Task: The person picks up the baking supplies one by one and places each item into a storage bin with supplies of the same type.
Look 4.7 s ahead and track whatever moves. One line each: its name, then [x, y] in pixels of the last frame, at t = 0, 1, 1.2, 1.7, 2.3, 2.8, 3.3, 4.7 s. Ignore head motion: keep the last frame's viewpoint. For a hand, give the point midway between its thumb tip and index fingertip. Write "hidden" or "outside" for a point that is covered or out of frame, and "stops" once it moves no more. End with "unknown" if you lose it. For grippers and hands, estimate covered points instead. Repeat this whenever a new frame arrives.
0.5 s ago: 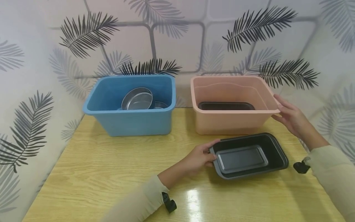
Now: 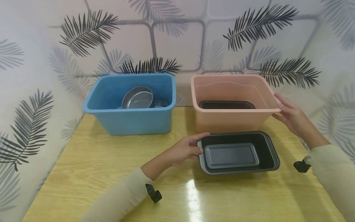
dark rectangular loaf pan: [237, 153] [230, 130] [227, 122] [225, 104] [226, 92] [230, 97] [231, 99] [228, 103]
left hand: [205, 139] [197, 114] [194, 108] [193, 94] [196, 83] [206, 86] [211, 88] [212, 90]

